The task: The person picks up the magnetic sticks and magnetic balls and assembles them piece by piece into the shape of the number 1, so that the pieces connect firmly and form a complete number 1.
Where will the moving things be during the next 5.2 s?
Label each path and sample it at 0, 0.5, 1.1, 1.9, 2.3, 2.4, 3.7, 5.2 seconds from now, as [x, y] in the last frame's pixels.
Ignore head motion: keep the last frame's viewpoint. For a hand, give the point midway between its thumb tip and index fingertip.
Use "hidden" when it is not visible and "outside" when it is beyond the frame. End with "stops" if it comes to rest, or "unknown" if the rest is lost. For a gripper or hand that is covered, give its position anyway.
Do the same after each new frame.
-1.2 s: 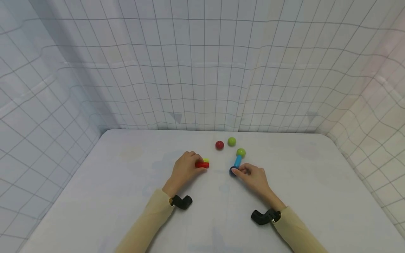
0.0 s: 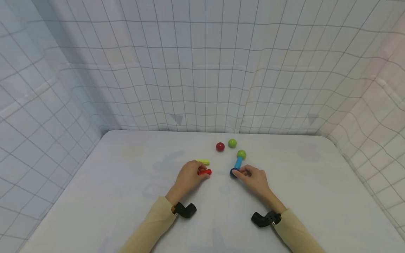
red magnetic stick: [205, 172] [209, 174] [218, 180] [226, 185] [227, 185] [227, 185] [230, 184] [231, 183]
left hand: [201, 172] [205, 174] [214, 180] [221, 183] [222, 183] [223, 183] [225, 182] [227, 181]

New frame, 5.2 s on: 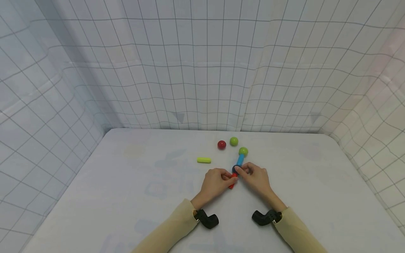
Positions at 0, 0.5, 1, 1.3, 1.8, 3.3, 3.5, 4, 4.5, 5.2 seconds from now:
red magnetic ball: [221, 145] [221, 145] [221, 145] [221, 145] [221, 145] [222, 150] [222, 151] [221, 153] [221, 156] [221, 169]
left hand: [228, 179] [224, 177] [215, 157] [216, 148] [219, 144] [218, 150] [217, 150] [217, 153] [217, 156] [217, 170]

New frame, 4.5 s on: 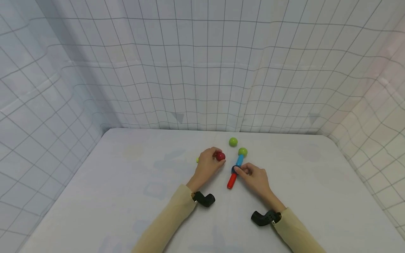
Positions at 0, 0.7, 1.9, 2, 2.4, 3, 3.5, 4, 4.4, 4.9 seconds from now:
red magnetic ball: [220, 157] [221, 169] [221, 185] [222, 185] stops
left hand: [217, 156] [217, 170] [217, 186] [217, 186] [218, 187] stops

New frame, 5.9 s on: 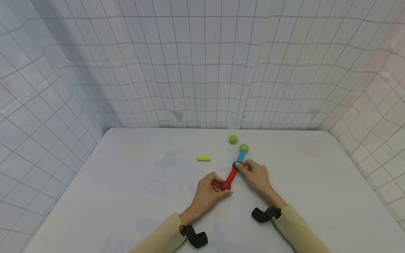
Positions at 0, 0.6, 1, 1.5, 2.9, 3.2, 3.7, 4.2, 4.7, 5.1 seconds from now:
red magnetic ball: [225, 186] [226, 186] [227, 187] [228, 187] [234, 184] stops
left hand: [221, 186] [222, 187] [223, 187] [224, 187] [224, 183] [217, 175] [205, 159] [201, 158] [200, 158] [201, 161]

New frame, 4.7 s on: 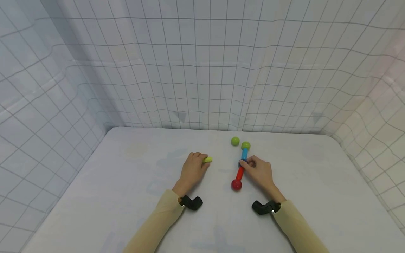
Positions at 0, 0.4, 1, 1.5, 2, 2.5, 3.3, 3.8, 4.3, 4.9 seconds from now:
yellow magnetic stick: [207, 160] [208, 163] [210, 175] [217, 184] [226, 193] [229, 197] [231, 198] stops
left hand: [202, 159] [203, 162] [207, 175] [214, 183] [220, 192] [224, 195] [226, 196] stops

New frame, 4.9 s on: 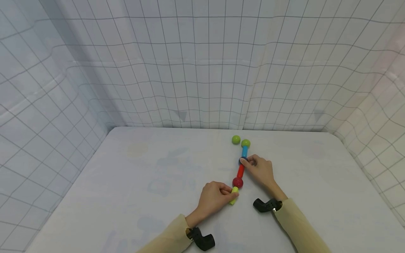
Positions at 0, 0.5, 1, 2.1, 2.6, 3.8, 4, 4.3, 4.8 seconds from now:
left hand: [229, 193] [230, 193] [231, 193] [232, 190] [224, 170] [230, 140] [233, 139] [233, 140] [230, 142]

